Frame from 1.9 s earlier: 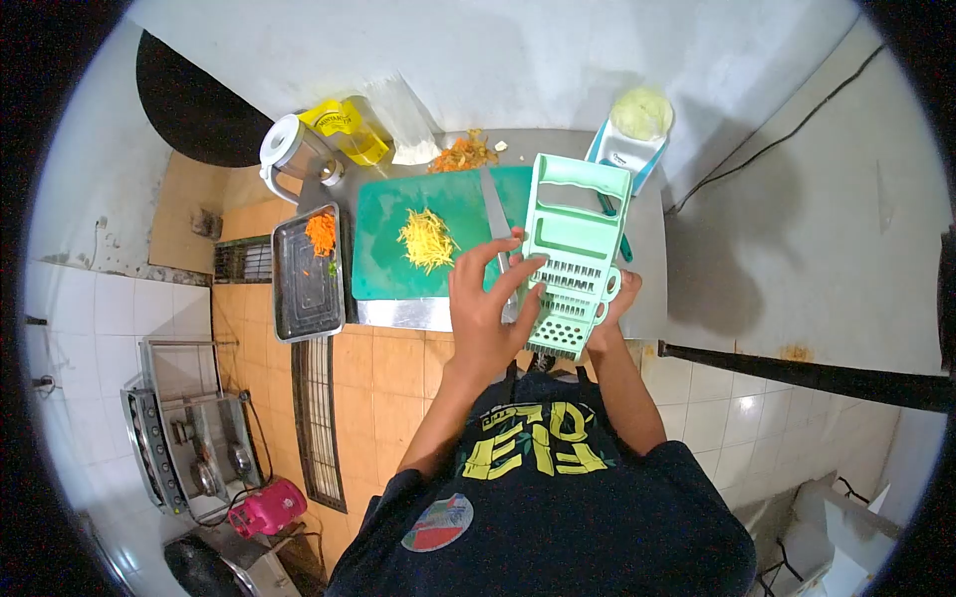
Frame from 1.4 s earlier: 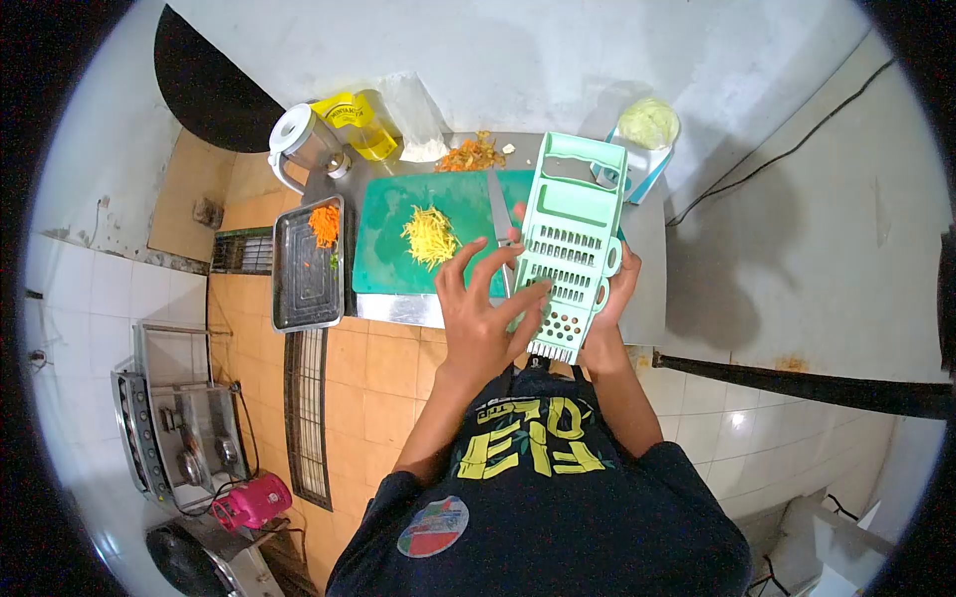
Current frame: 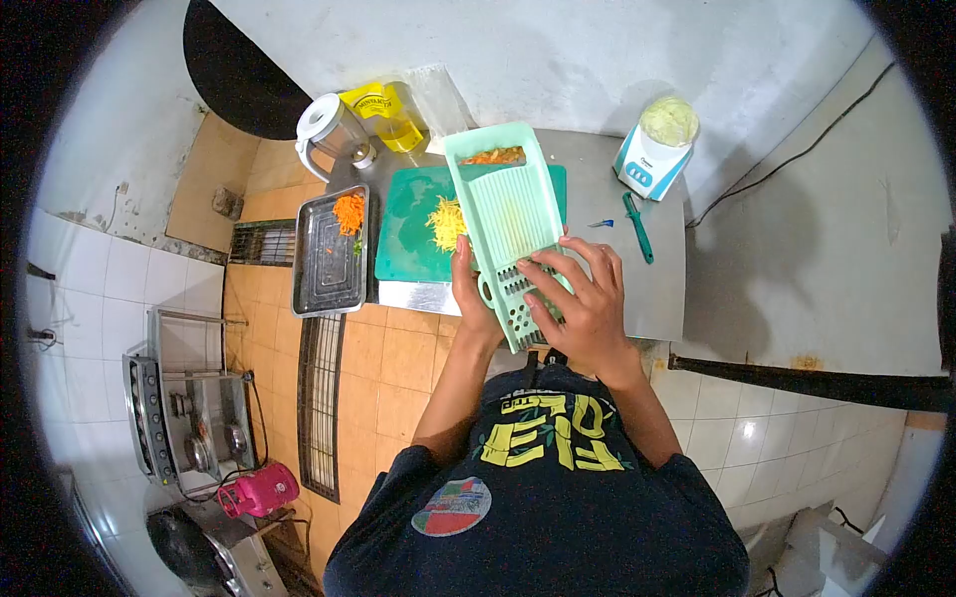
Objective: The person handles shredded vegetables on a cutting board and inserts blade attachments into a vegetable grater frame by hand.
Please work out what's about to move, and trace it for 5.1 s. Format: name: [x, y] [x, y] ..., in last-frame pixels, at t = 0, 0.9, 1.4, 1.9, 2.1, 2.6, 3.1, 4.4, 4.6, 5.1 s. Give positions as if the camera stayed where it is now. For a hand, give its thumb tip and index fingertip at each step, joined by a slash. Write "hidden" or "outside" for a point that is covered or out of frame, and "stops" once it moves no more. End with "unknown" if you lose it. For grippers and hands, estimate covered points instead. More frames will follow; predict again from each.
mint green grater frame: [511, 234] [529, 232] [564, 239] [593, 227] [586, 228] [581, 229] [579, 225] [564, 219] [562, 226] [516, 227]
mint green blade insert with loop handle: [518, 276] [531, 279] [562, 283] [580, 269] [575, 274] [576, 277] [574, 274] [560, 265] [561, 268] [535, 271]
left hand: [452, 237]/[518, 208] [474, 230]/[538, 207] [513, 228]/[538, 216] [553, 277]/[542, 265] [550, 282]/[539, 277] [553, 295]/[541, 288] [549, 288]/[541, 283] [532, 271]/[528, 271] [492, 246]/[498, 221] [516, 231]/[526, 198]
right hand: [533, 296]/[527, 266] [550, 293]/[540, 266] [587, 256]/[584, 224] [610, 248]/[620, 214] [606, 252]/[617, 216] [601, 259]/[618, 217] [587, 271]/[619, 210] [571, 257]/[594, 200] [571, 254]/[580, 204] [546, 267]/[567, 224]

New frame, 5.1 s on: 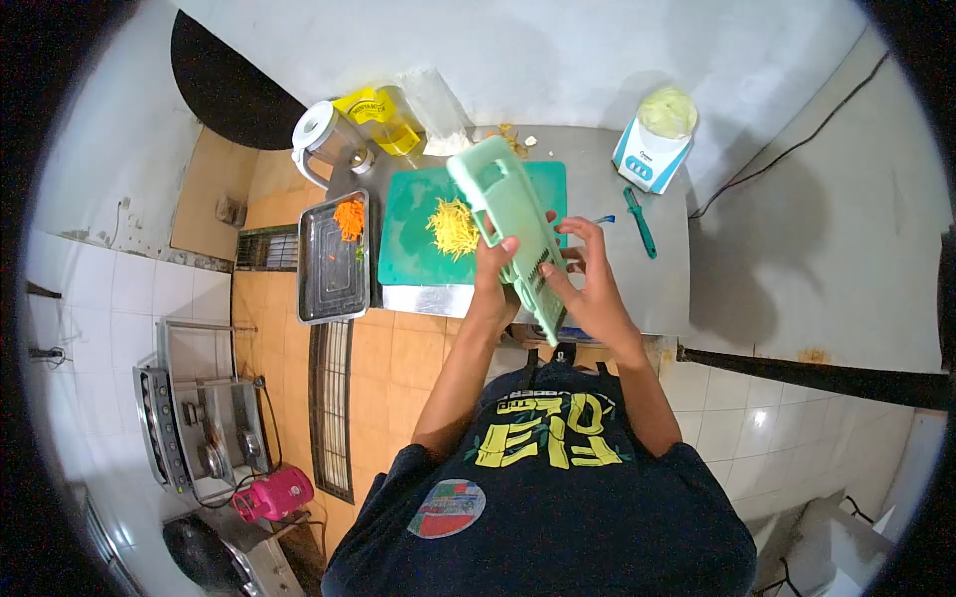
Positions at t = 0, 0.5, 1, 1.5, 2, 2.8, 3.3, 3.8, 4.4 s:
mint green grater frame: [511, 233] [468, 228] [468, 239] [480, 250] [482, 253] [469, 251] [466, 254] [466, 270] [494, 291]
mint green blade insert with loop handle: [532, 276] [525, 253] [522, 256] [530, 255] [534, 263] [522, 278] [523, 284] [525, 272] [555, 310]
left hand: [510, 238]/[521, 202] [508, 220]/[445, 204] [509, 246]/[461, 207] [512, 257]/[483, 208] [503, 265]/[488, 203] [475, 282]/[474, 190] [471, 284]/[461, 190] [485, 305]/[473, 200] [489, 338]/[497, 216]
right hand: [543, 271]/[563, 226] [534, 279]/[546, 258] [538, 286]/[548, 275] [551, 288]/[560, 285] [542, 303]/[558, 296] [529, 330]/[549, 318] [530, 339]/[549, 325] [533, 327]/[555, 314] [537, 354]/[588, 237]

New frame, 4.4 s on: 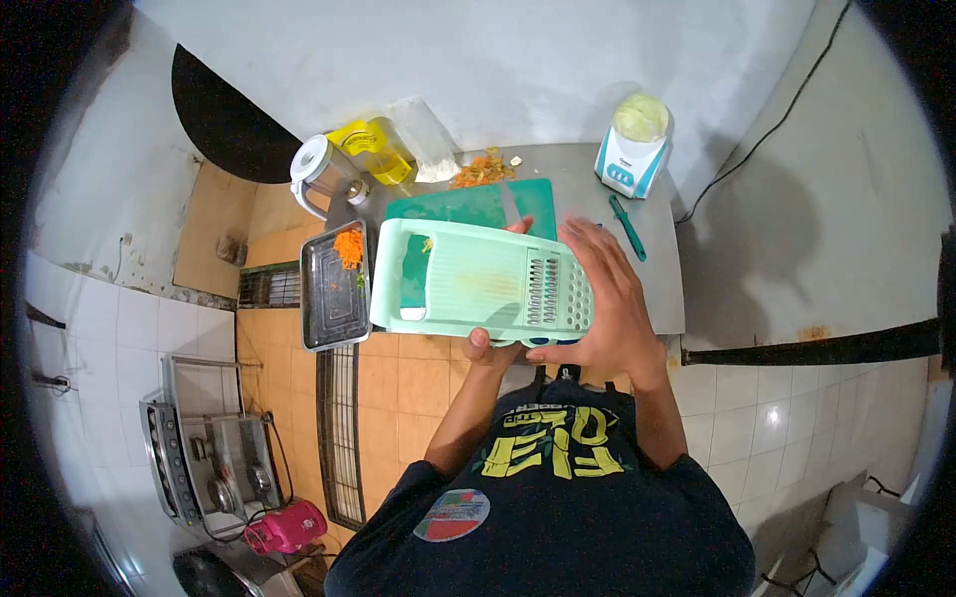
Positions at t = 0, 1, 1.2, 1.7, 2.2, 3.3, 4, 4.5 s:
mint green grater frame: [482, 282] [478, 279] [478, 279] [486, 287] [540, 306] [559, 243] stops
mint green blade insert with loop handle: [541, 296] [536, 297] [537, 298] [538, 307] hidden [564, 260] stops
left hand: [481, 328]/[484, 222] [480, 329]/[469, 226] [477, 326]/[470, 230] [502, 322]/[501, 265] [500, 338]/[497, 291] [439, 265]/[444, 229] [407, 241]/[411, 229] [356, 263]/[353, 266]
right hand: [532, 347]/[566, 230] [528, 349]/[556, 243] [529, 348]/[556, 245] [530, 355]/[548, 258] [571, 348]/[543, 332] [458, 278]/[460, 234] [443, 251]/[445, 231] [458, 251]/[454, 238]

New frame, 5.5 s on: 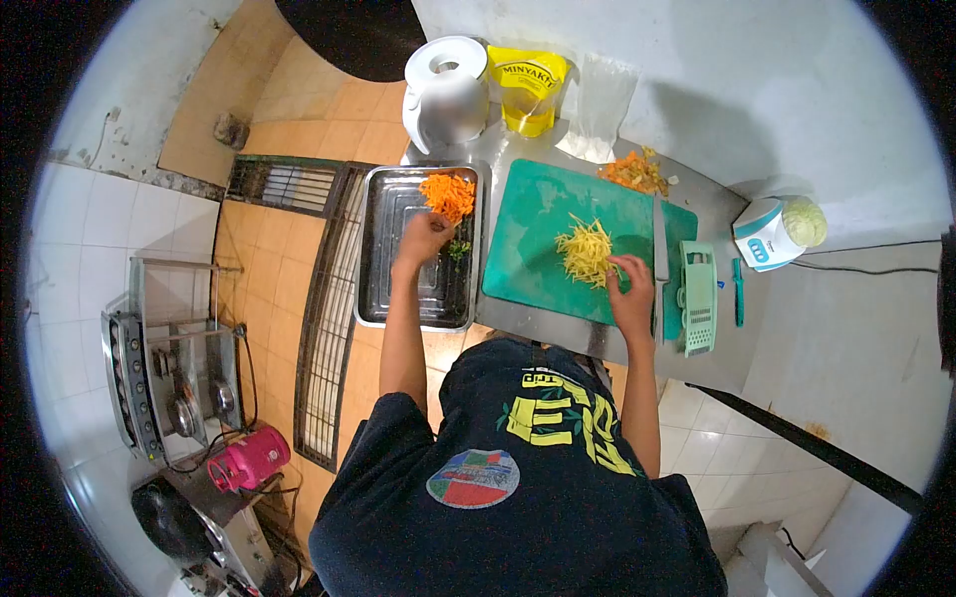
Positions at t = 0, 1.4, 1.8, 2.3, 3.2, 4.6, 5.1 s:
left hand: [450, 230]/[444, 228] [571, 256]/[573, 242] [548, 263]/[543, 254] [600, 273]/[604, 244] [446, 198]/[442, 189] [474, 204]/[477, 198] [624, 299]/[624, 297]
right hand: [609, 274]/[612, 261] [612, 283]/[613, 272] [602, 265]/[605, 251] [591, 279]/[592, 254] [607, 292]/[611, 270] [601, 278]/[602, 264] [635, 300]/[636, 297]

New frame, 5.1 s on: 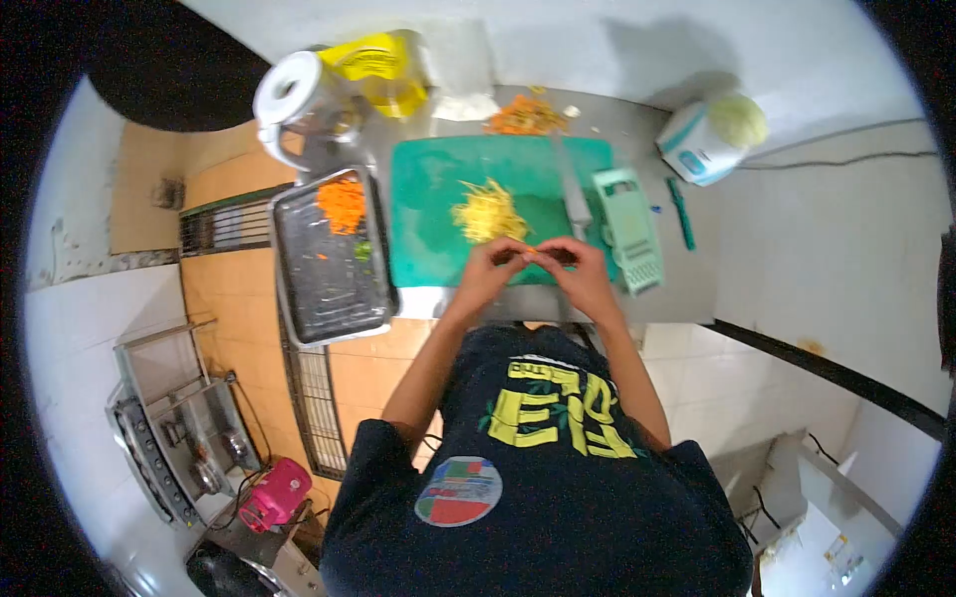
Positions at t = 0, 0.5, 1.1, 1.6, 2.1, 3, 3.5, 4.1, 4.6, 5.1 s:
small carrot sliver: [529, 252] [657, 253] [640, 232] [641, 234] [639, 230] [639, 225] [641, 230] [643, 229] [638, 222] [636, 220]
left hand: [528, 257]/[530, 254] [622, 276]/[611, 270] [642, 296]/[618, 242] [641, 292]/[616, 244] [643, 288]/[617, 239] [642, 288]/[614, 234] stops
right hand: [535, 257]/[539, 252] [657, 258]/[655, 254] [639, 234]/[639, 230] [641, 234]/[639, 227] [639, 231]/[637, 223] [640, 231]/[637, 222] [648, 239]/[640, 224] [651, 230]/[646, 223] [641, 226]/[644, 226] [638, 226]/[643, 229]

